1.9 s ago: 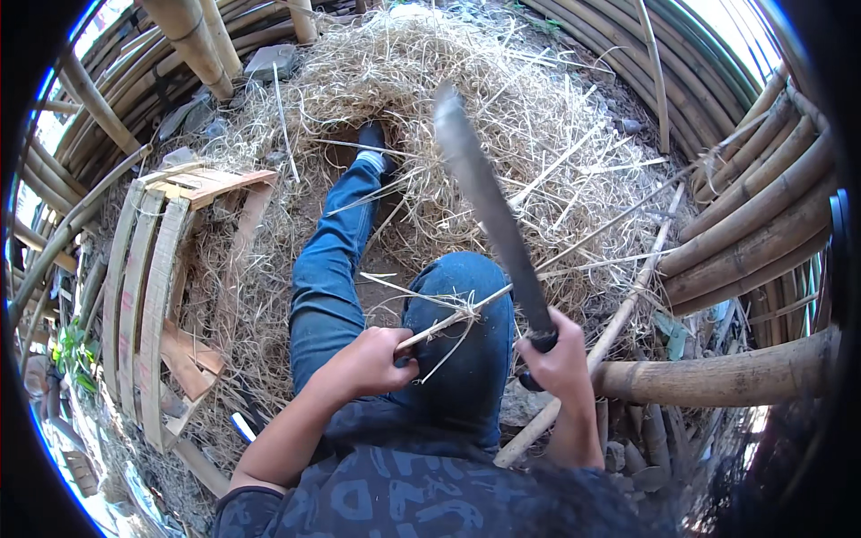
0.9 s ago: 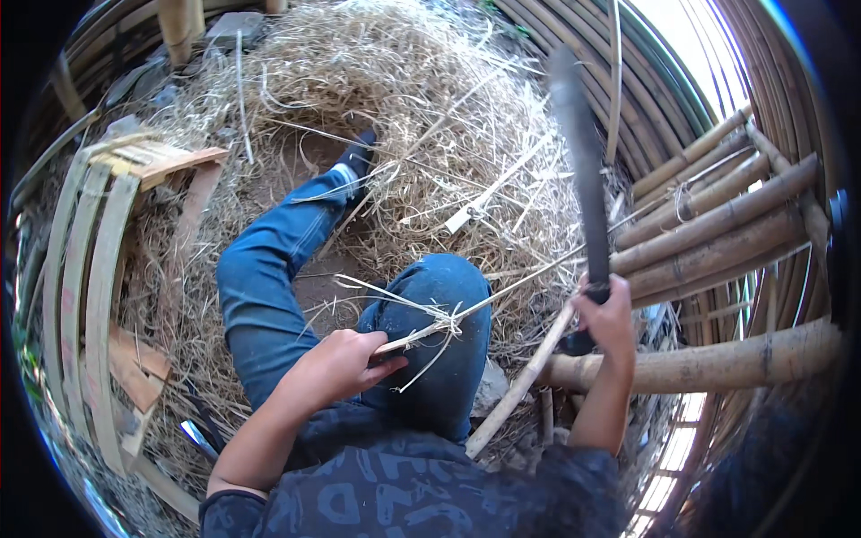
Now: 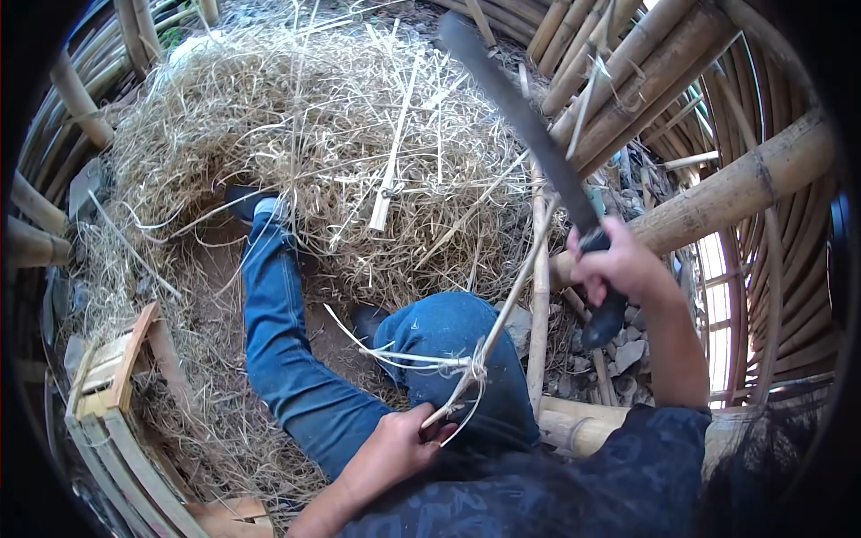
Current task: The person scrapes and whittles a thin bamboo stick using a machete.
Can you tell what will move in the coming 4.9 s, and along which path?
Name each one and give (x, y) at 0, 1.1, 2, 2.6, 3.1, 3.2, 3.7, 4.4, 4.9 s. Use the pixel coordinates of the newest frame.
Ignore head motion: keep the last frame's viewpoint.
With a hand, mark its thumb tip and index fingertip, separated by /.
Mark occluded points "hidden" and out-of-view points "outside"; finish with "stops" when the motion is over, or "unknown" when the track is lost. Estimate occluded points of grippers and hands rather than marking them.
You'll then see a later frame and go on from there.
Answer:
machete with black handle: (554, 164) (523, 152) (491, 194) (499, 196) (483, 196) (477, 209) (530, 158) (455, 218) (492, 207)
thin bamboo stick with curled shavings: (535, 247) (482, 239) (462, 224) (483, 187) (464, 190) (461, 193) (476, 204) (464, 205) (469, 210)
left hand: (451, 431)/(432, 430) (378, 429)/(367, 432) (379, 424)/(375, 428) (386, 421)/(383, 422) (379, 418)/(378, 421) (382, 415)/(380, 418) (385, 409)/(383, 413) (376, 416)/(372, 427) (376, 407)/(371, 417)
right hand: (573, 279)/(575, 260) (524, 263)/(525, 241) (513, 302)/(516, 289) (510, 317)/(515, 298) (513, 303)/(516, 291) (512, 320)/(511, 306) (524, 274)/(529, 263) (520, 304)/(519, 294) (524, 316)/(526, 299)

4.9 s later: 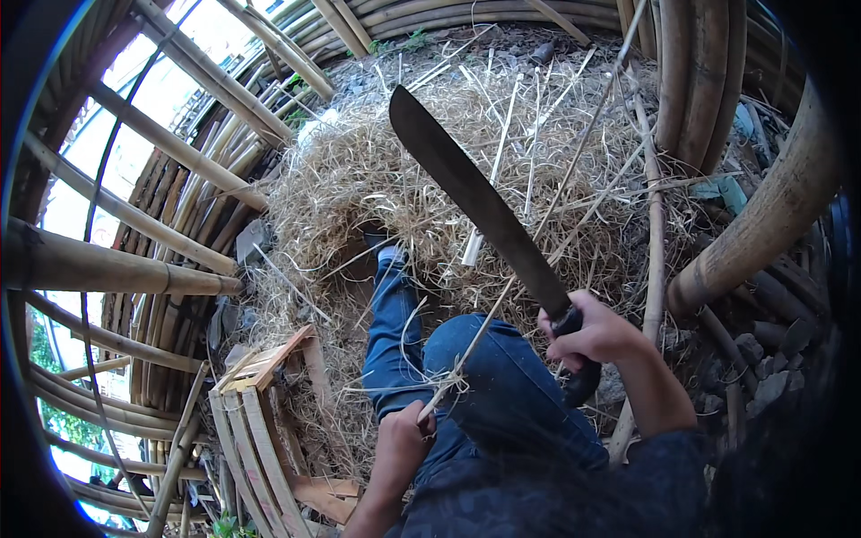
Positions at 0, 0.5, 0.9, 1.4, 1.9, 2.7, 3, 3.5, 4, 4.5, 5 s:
machete with black handle: (509, 239) (487, 265) (471, 292) (522, 222) (470, 280) (509, 242) (482, 284) (480, 294) (478, 284) (482, 295) (498, 272)
thin bamboo stick with curled shavings: (535, 238) (526, 242) (534, 247) (546, 227) (535, 236) (526, 221) (532, 232) (535, 234) (531, 228) (526, 227) (514, 245)
left hand: (428, 414)/(420, 421) (426, 417)/(416, 422) (427, 416)/(419, 422) (432, 416)/(424, 423) (431, 414)/(422, 419) (436, 391)/(428, 393) (439, 395)/(432, 394) (440, 396)/(434, 395) (441, 395)/(436, 393) (446, 396)/(441, 394) (453, 387)/(450, 388)
right hand: (551, 351)/(555, 332) (540, 374)/(542, 357) (536, 372)/(539, 360) (541, 358)/(543, 342) (539, 389)/(537, 368) (544, 365)/(546, 345) (542, 385)/(539, 362) (535, 386)/(535, 365) (534, 390)/(531, 368) (539, 387)/(535, 363) (549, 388)/(548, 367)

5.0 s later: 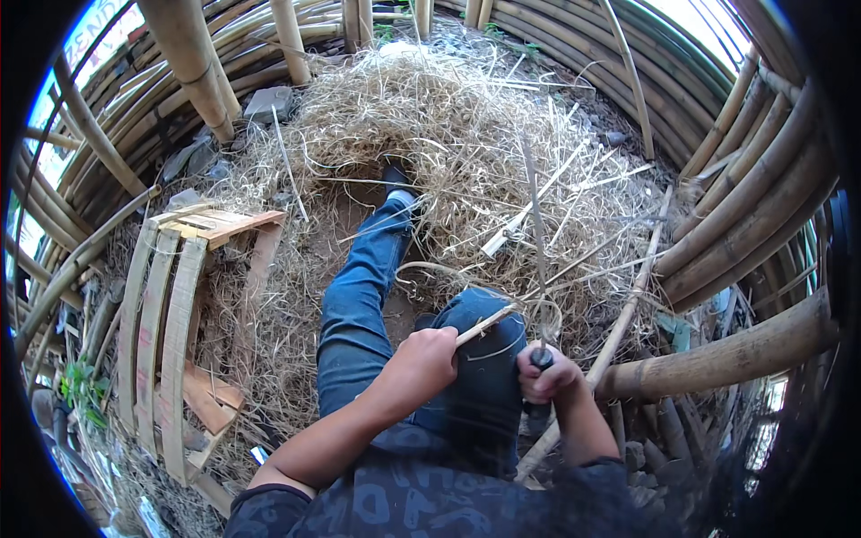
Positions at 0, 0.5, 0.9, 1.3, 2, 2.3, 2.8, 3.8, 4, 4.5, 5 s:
machete with black handle: (541, 276) (522, 268) (518, 282) (477, 280) (422, 298) (400, 305) (409, 286) (448, 289) (465, 269) (482, 294) (466, 303)
thin bamboo stick with curled shavings: (572, 265) (570, 235) (564, 257) (531, 253) (532, 245) (498, 234) (488, 232) (528, 296) (533, 306) (542, 307) (520, 274)
left hand: (449, 349)/(444, 349) (441, 350)/(436, 349) (432, 380)/(421, 374) (425, 396)/(410, 405) (415, 418)/(397, 420) (399, 409)/(386, 408) (392, 417)/(383, 410) (372, 383)/(354, 379) (388, 360)/(368, 354) (400, 380)/(392, 373) (393, 385)/(382, 384)
right hand: (533, 387)/(535, 370) (523, 382)/(530, 369) (503, 379)/(510, 369) (469, 368)/(479, 373) (482, 348)/(504, 336) (470, 335)/(487, 320) (483, 315)/(503, 304) (524, 321)/(539, 313) (535, 324)/(548, 318) (538, 347)/(548, 343) (518, 333)/(528, 332)

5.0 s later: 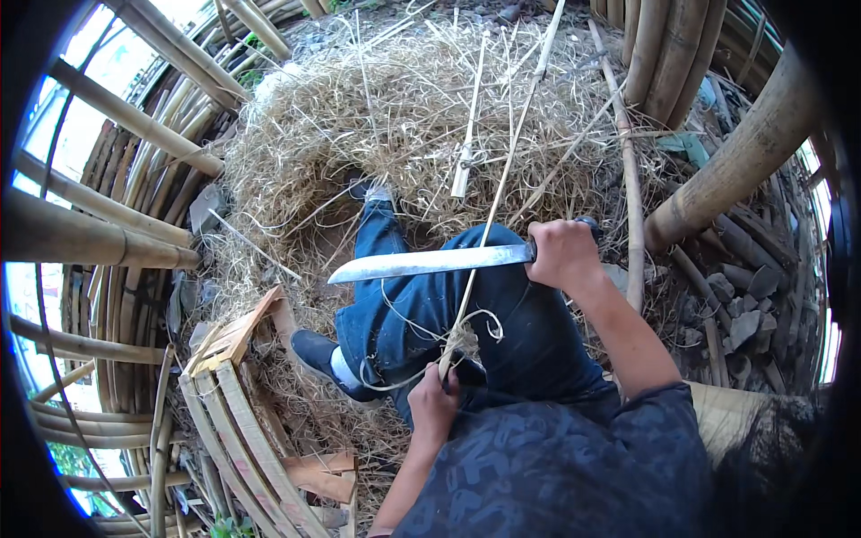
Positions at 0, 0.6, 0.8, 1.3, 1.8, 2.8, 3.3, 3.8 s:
machete with black handle: (464, 258) (521, 147) (519, 139) (447, 207) (417, 324) (461, 247) (461, 242) (495, 159)
thin bamboo stick with curled shavings: (499, 195) (502, 189) (505, 186) (486, 211) (465, 220) (494, 181) (492, 178) (505, 174)
left hand: (452, 371)/(443, 375) (445, 368)/(435, 375) (442, 382)/(430, 388) (442, 399)/(432, 404) (449, 399)/(442, 406) (476, 350)/(461, 348) (476, 349)/(465, 351) (478, 356)/(467, 357)
right hand: (532, 253)/(541, 245) (577, 179)/(585, 172) (576, 188)/(585, 182) (515, 270)/(522, 257) (473, 335)/(488, 317) (491, 259)/(528, 242) (494, 247)/(529, 225) (537, 184)/(567, 190)

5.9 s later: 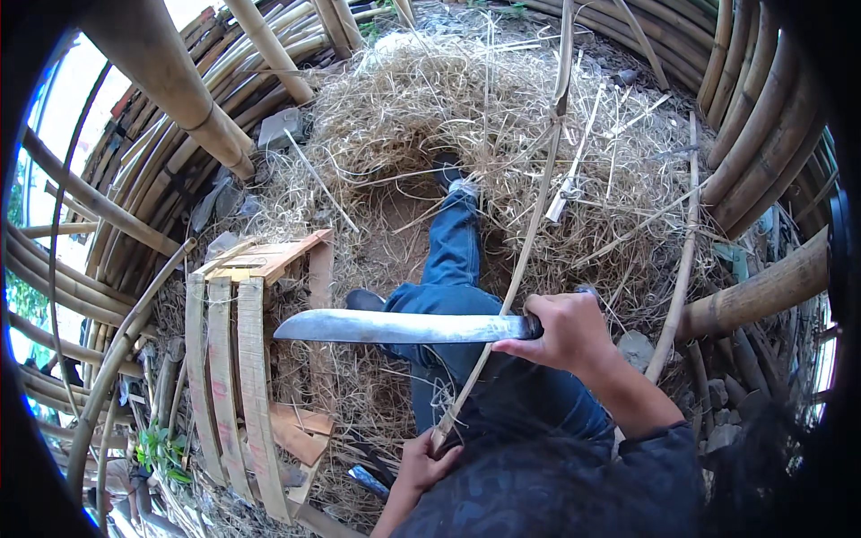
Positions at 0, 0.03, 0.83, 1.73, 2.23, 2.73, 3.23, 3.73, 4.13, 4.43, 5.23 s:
machete with black handle: (437, 328) (441, 329) (469, 316) (542, 202) (450, 347) (482, 263) (467, 325) (487, 273) (498, 246) (461, 323) (466, 328)
left hand: (457, 445)/(448, 441) (457, 444)/(449, 440) (458, 432)/(455, 437) (452, 432)/(451, 439) (455, 428)/(449, 430) (466, 421)/(452, 434) (468, 432)/(459, 434) (472, 431)/(465, 432) (474, 428)/(472, 435) (475, 427)/(473, 441) (477, 423)/(476, 428)
right hand: (496, 348)/(543, 324) (496, 348)/(544, 324) (515, 326)/(564, 301) (578, 245)/(615, 247) (495, 356)/(538, 331) (523, 294)/(564, 282) (508, 337)/(551, 316) (531, 290)/(570, 279) (548, 286)/(576, 286) (507, 337)/(547, 315) (521, 343)/(556, 326)

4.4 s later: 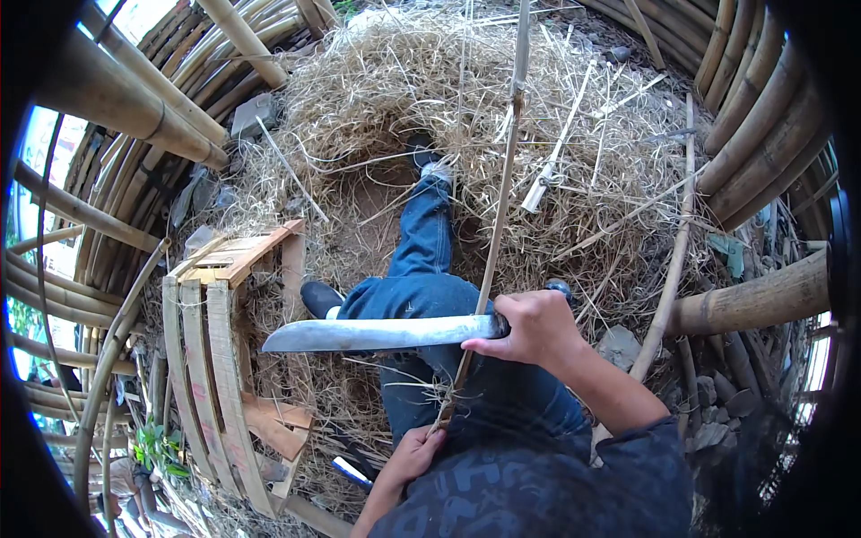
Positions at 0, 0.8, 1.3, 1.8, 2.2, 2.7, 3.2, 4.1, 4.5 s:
machete with black handle: (420, 331) (428, 334) (434, 335) (449, 289) (488, 220) (440, 315) (450, 308) (504, 247) (506, 247)
thin bamboo stick with curled shavings: (500, 215) (513, 221) (502, 219) (500, 219) (522, 229) (526, 239) (521, 224) (522, 224) (514, 225)
left hand: (443, 430)/(442, 443) (444, 427)/(444, 431) (445, 424)/(444, 427) (442, 428)/(442, 431) (447, 427)/(440, 432) (446, 424)/(440, 429) (445, 421)/(437, 429) (436, 426)/(430, 432) (432, 427)/(424, 434)
right hand: (468, 348)/(516, 322) (485, 353)/(527, 332) (483, 344)/(530, 312) (501, 305)/(545, 281) (534, 287)/(562, 286) (490, 337)/(541, 315) (496, 323)/(545, 296) (544, 274)/(595, 260) (544, 283)/(588, 269)

